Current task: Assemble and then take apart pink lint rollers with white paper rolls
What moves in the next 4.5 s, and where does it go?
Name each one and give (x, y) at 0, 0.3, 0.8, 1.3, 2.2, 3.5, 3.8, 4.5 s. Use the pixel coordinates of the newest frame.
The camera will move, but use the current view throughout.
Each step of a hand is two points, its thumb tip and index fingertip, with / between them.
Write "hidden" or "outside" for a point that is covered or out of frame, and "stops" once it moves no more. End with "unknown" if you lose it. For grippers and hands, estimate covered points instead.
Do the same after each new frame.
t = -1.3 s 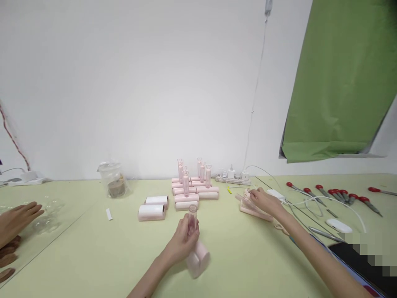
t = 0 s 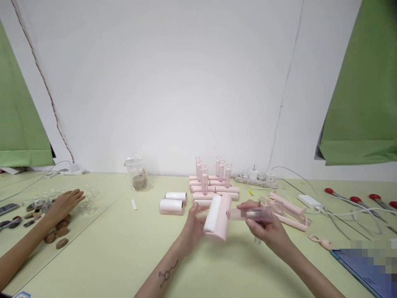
pink lint roller frame: (223, 218) (211, 224) (221, 241) (216, 238) (218, 225) (255, 230) (278, 222) (276, 227)
white paper roll: (213, 214) (202, 224) (208, 239) (203, 234) (212, 230) (235, 208) (224, 219) (217, 227)
translucent pink roller cover: (201, 214) (210, 216) (227, 220) stops
clear pink roller handle: (249, 214) (233, 219) (232, 240) (258, 219) (305, 231) stops
thin metal pry tool: (256, 215) (253, 202) hidden hidden (228, 227) (261, 215) (253, 218) (230, 226)
left hand: (199, 205)/(207, 209) (211, 221)/(211, 219) (222, 235)/(219, 231) (213, 229)/(213, 226) (217, 236)/(217, 225) (245, 210)/(233, 206) (234, 218)/(222, 207) (223, 232)/(219, 213)
right hand: (245, 219)/(238, 212) (252, 212)/(248, 207) (223, 253)/(236, 248) (259, 224)/(258, 224) (233, 232)/(224, 216) (276, 229)/(260, 216) (299, 219)/(295, 225) (241, 235)/(227, 221)

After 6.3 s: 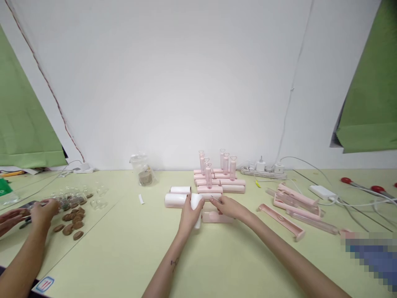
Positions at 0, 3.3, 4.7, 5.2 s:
white paper roll: (197, 207) (175, 194) stops
pink lint roller frame: (210, 190) (213, 195) (229, 216) (213, 213)
white paper roll: (210, 196) (214, 200) (224, 215) (208, 214)
translucent pink roller cover: hidden (216, 202) (222, 212) (205, 216)
clear pink roller handle: (209, 177) hidden (247, 216) (243, 229)
thin metal pry tool: (208, 199) hidden (261, 216) hidden
pink handle cap with loop: hidden hidden (264, 218) (275, 207)
left hand: (203, 198)/(198, 198) (209, 209)/(207, 197) (232, 237)/(228, 209) (234, 225)/(234, 227)
right hand: (209, 199)/(220, 210) (299, 218)/(289, 221) (259, 220)/(251, 211) (248, 229)/(260, 240)

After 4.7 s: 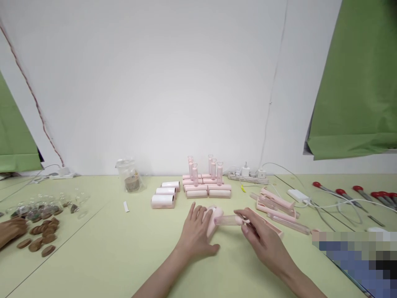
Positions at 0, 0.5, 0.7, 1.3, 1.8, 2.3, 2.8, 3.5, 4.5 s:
pink lint roller frame: (215, 221) (200, 219) (200, 217) (197, 228) (203, 226) (204, 234) (206, 263) (203, 238) (214, 224)
white paper roll: (210, 220) (195, 220) (195, 218) (201, 237) (207, 233) (196, 232) (198, 250) (198, 235) (208, 232)
translucent pink roller cover: (208, 217) (192, 222) (191, 221) (199, 242) (206, 239) (202, 229) (198, 219) stops
clear pink roller handle: (231, 220) (228, 234) (224, 244) (200, 209) (210, 208) (228, 229) (235, 237) hidden hidden
thin metal pry tool: (243, 219) hidden hidden hidden hidden (230, 234) hidden hidden (219, 229)
pink handle cap with loop: (246, 221) (256, 210) (259, 207) (268, 198) hidden hidden hidden hidden hidden
left hand: (218, 243)/(214, 214) (220, 230)/(220, 232) (218, 237)/(217, 237) (203, 220)/(196, 195) (199, 238)/(195, 211) (196, 208)/(206, 219) (220, 248)/(215, 242) (204, 223)/(198, 216) (211, 237)/(210, 220)
right hand: (241, 224)/(234, 216) (232, 233)/(243, 244) (232, 241)/(244, 255) (264, 201)/(271, 200) (204, 210)/(205, 207) (220, 228)/(219, 223) (229, 216)/(231, 227) unknown

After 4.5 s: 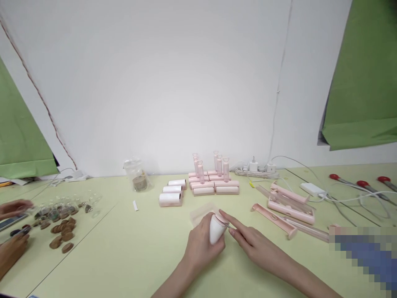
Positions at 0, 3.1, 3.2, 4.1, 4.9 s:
pink lint roller frame: (222, 222) (257, 236) stops
white paper roll: (216, 229) hidden hidden (218, 221) (206, 212)
thin metal pry tool: (228, 227) (176, 232) (200, 218) (234, 223) (218, 202)
right hand: (232, 230)/(220, 214) (202, 254)/(191, 260) (217, 230)/(198, 237) (228, 222)/(223, 210) (218, 209)/(212, 201)

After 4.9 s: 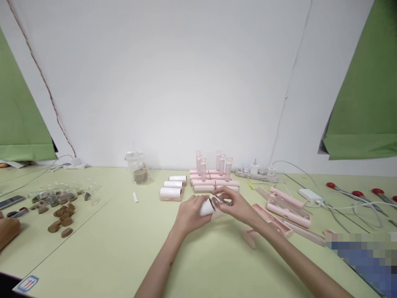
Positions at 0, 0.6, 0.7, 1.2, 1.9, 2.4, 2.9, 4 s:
pink lint roller frame: (251, 238) (251, 238) (251, 238) (251, 238) (251, 238) (255, 232) hidden (289, 225)
white paper roll: (207, 208) (185, 193) (194, 191) (218, 195) (213, 208) (173, 198) (170, 198) (167, 198)
translucent pink roller cover: (217, 214) (217, 214) (217, 214) (217, 214) (215, 214) (174, 206) (171, 205) (167, 204)
pink lint roller frame: (228, 184) (228, 184) (228, 184) (228, 184) (228, 184) (228, 184) (228, 184) (215, 220)
white paper roll: (228, 188) (228, 188) (228, 188) (228, 188) (228, 188) (228, 188) (228, 188) (216, 227)
translucent pink roller cover: (228, 191) (228, 191) (228, 191) (228, 191) (228, 191) (228, 191) (228, 191) (216, 230)
clear pink roller handle: (228, 170) (228, 170) (228, 170) (228, 170) (228, 170) (228, 170) (228, 170) (215, 205)
thin metal pry tool: (220, 199) (208, 184) (214, 169) (219, 186) (273, 153) (256, 225) hidden (243, 198)
pink handle cap with loop: hidden hidden hidden hidden (228, 160) (228, 160) (228, 160) (216, 194)
left hand: (208, 213)/(210, 200) (192, 189)/(185, 184) (201, 189)/(194, 183) (222, 200)/(219, 187) (213, 213)/(210, 198) (172, 206)/(175, 194) (176, 204)/(173, 189) (224, 210)/(221, 212)
right hand: (219, 206)/(214, 198) (209, 187)/(210, 191) (218, 172)/(215, 176) (217, 194)/(221, 197) (271, 152)/(264, 160) (259, 230)/(262, 232) unknown

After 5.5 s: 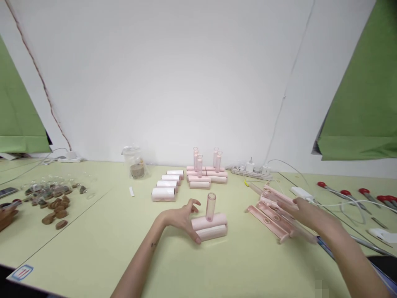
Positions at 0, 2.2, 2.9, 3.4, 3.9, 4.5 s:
pink lint roller frame: (209, 222) (214, 210) (217, 208) (219, 207) (223, 211) (228, 233)
white paper roll: (211, 232) hidden hidden hidden (212, 210) (216, 226)
translucent pink roller cover: (211, 235) (202, 213) (204, 215) (206, 216) (204, 213) (202, 209)
clear pink roller handle: (210, 207) (244, 202) (246, 201) (249, 200) (247, 206) (258, 207)
thin metal pry tool: hidden hidden hidden (258, 202) (259, 205) (278, 202)
right hand: (279, 199)/(287, 206) (242, 203)/(242, 207) unknown

